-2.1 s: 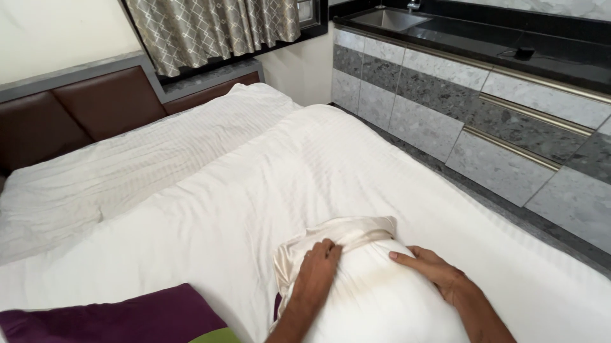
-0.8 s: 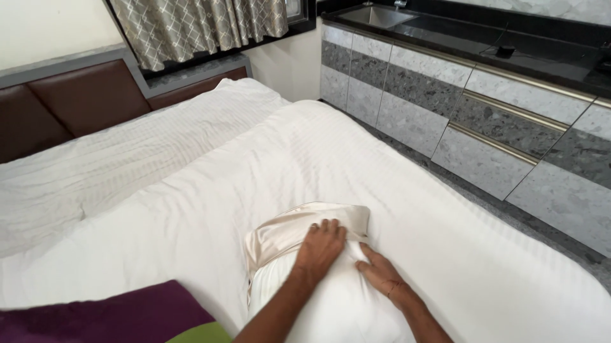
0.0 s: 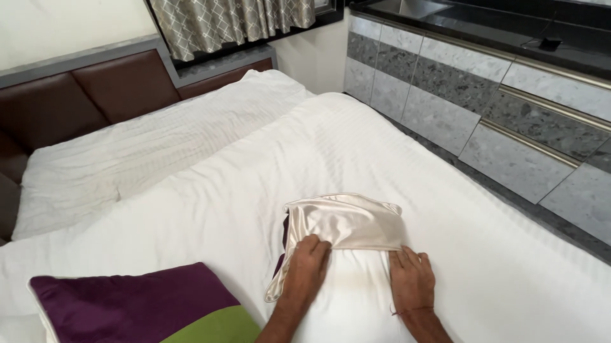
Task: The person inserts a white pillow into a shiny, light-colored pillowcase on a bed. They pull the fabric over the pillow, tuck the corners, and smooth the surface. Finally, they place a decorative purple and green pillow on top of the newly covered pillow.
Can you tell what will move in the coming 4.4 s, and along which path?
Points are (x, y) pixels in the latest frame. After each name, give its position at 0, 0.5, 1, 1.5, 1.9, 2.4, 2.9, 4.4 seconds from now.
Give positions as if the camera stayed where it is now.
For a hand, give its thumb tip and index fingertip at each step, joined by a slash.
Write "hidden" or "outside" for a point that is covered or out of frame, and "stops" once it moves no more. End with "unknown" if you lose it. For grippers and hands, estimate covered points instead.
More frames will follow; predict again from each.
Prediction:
white pillow insert: (351, 291) (369, 292) (362, 291) (378, 286) (379, 286) (381, 282) (367, 286) (426, 270)
cream satin pillowcase with purple-green front: (344, 225) (340, 227) (338, 226) (335, 229) (333, 229) (330, 229) (330, 227) (375, 222)
left hand: (328, 251)/(328, 244) (284, 255)/(279, 249) (286, 259)/(290, 267) (292, 270)/(308, 272) (289, 274)/(305, 274) (285, 274)/(289, 280) (333, 257)/(339, 243) (352, 257)/(340, 252)
right hand: (397, 265)/(395, 254) (311, 288)/(321, 259) (293, 297)/(307, 260) (325, 270)/(324, 254) (312, 281)/(318, 261) (328, 268)/(329, 265) (392, 250)/(412, 248) (359, 290)/(357, 279)

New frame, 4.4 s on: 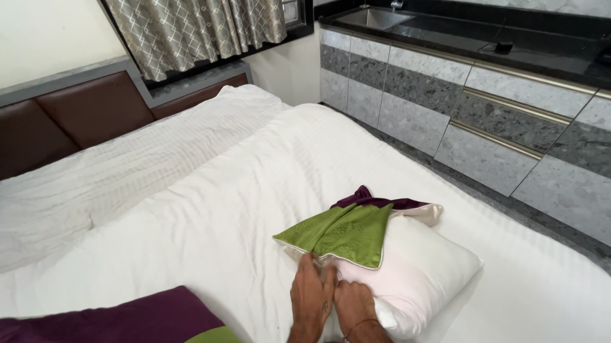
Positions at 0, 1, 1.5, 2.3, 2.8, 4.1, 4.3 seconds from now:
white pillow insert: (406, 272) (408, 273) (423, 281) (409, 275) (447, 208) (401, 269) (389, 278)
cream satin pillowcase with purple-green front: (351, 229) (346, 231) (351, 235) (347, 235) (354, 192) (322, 235) (322, 234)
left hand: (332, 266)/(320, 262) (340, 265)/(340, 250) (401, 235)/(384, 218) (392, 215)/(388, 217) (316, 215)/(308, 201) (346, 259)/(347, 246) (343, 260)/(346, 248)
right hand: (343, 299)/(340, 287) (346, 283)/(347, 269) (403, 252)/(436, 245) (398, 245)/(423, 248) (386, 197)/(395, 183) (360, 283)/(364, 258) (395, 242)/(421, 232)

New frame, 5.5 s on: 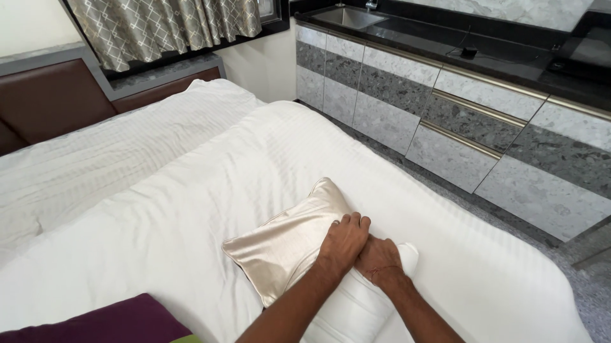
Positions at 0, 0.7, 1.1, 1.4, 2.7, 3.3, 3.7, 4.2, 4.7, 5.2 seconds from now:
white pillow insert: (355, 291) (346, 285) (346, 277) (347, 269) (329, 280) (343, 274) (343, 276) (325, 288) (313, 300) (304, 293)
cream satin pillowcase with purple-green front: (288, 242) (296, 236) (287, 236) (289, 233) (284, 229) (290, 226) (291, 236) (290, 233) (282, 239) (276, 236)
left hand: (355, 240)/(357, 228) (297, 276)/(291, 260) (283, 286)/(269, 275) (271, 291)/(261, 288) (257, 285)/(254, 277) (285, 267)/(290, 245) (294, 285)/(298, 271) (278, 271)/(285, 253) (328, 247)/(329, 242) (323, 268)/(332, 251)
right hand: (356, 253)/(363, 256) (352, 247)/(369, 242) (300, 287)/(309, 264) (299, 302)/(296, 270) (316, 247)/(328, 231) (319, 265)/(331, 242) (322, 267)/(328, 253) (348, 254)/(358, 256) (326, 274)/(336, 268) (341, 251)/(335, 256)

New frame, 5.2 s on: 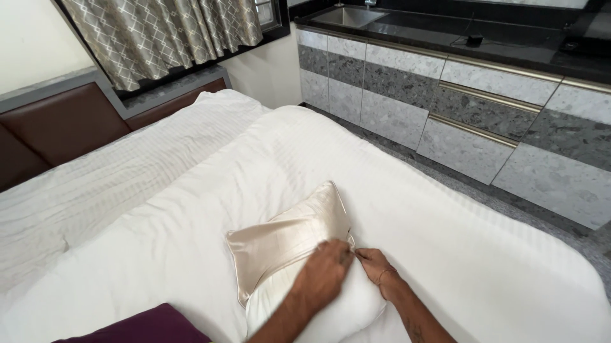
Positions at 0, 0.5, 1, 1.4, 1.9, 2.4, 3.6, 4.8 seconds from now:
white pillow insert: (320, 295) (304, 297) (304, 302) (301, 302) (305, 299) (297, 300) (328, 282) (325, 279)
left hand: (337, 270)/(345, 252) (353, 284)/(342, 260) (364, 294)/(355, 266) (361, 297)/(350, 272) (334, 274)/(337, 257) (342, 281)/(343, 275) (276, 277)/(280, 269) (249, 288)/(255, 295)
right hand: (355, 252)/(350, 258) (372, 275)/(381, 285) (364, 264)/(365, 259) (352, 261)/(359, 260) (343, 289)/(354, 265) (327, 318)/(333, 275) (277, 308)/(290, 269) (280, 318)/(272, 283)

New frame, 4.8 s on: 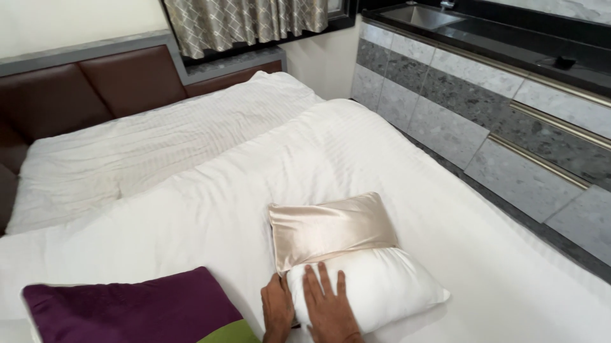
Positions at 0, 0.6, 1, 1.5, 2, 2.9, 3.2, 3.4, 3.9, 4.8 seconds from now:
white pillow insert: (363, 286) (360, 282) (366, 283) (366, 283) (367, 285) (354, 286) (342, 292) (333, 298) (320, 304) (304, 293)
cream satin pillowcase with purple-green front: (330, 229) (324, 232) (327, 230) (324, 231) (326, 232) (313, 233) (322, 234) stops
left hand: (283, 276)/(286, 284) (287, 292)/(281, 296) (294, 274)/(296, 270) (293, 281)/(289, 268) (297, 286)/(276, 279) (285, 295)/(271, 290) (368, 293)/(358, 260) (402, 331)/(382, 269) (379, 323)/(361, 274) (366, 286)/(355, 260)
right hand: (310, 314)/(309, 277) (312, 316)/(306, 279) (322, 324)/(307, 284) (315, 315)/(310, 317) (320, 328)/(310, 282) (362, 259)/(375, 240) (388, 259)/(390, 268) (394, 263)/(378, 267) (379, 262)/(384, 254) (384, 281)/(384, 280)

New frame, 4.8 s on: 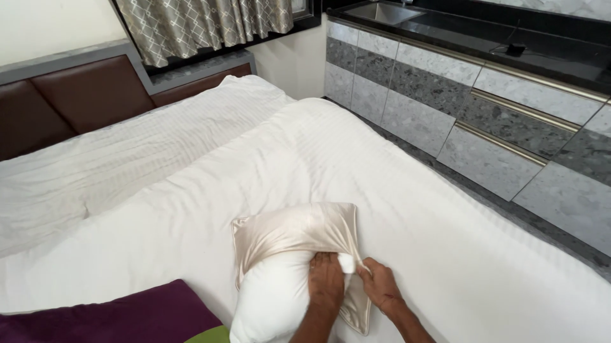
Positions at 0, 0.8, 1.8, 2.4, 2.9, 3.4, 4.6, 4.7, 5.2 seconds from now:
white pillow insert: (286, 291) (320, 285) (319, 286) (333, 266) (332, 257) (334, 258) (335, 247) stops
cream satin pillowcase with purple-green front: (301, 232) (302, 233) (305, 230) (302, 223) (305, 221) (307, 220) (304, 212) (306, 211) (300, 214)
left hand: (347, 277)/(335, 253) (331, 252)/(333, 243) (264, 264)/(264, 259) (261, 276)/(261, 265) (295, 301)/(286, 275) (293, 296)/(291, 301) (284, 280)/(284, 275) (284, 280)/(286, 278) (274, 279)/(277, 270)
right hand: (364, 270)/(363, 270) (314, 307)/(321, 275) (308, 334)/(316, 263) (305, 287)/(295, 256) (310, 263)/(292, 249) (308, 272)/(289, 251) (301, 278)/(284, 259) (302, 278)/(283, 260) (303, 286)/(289, 279)

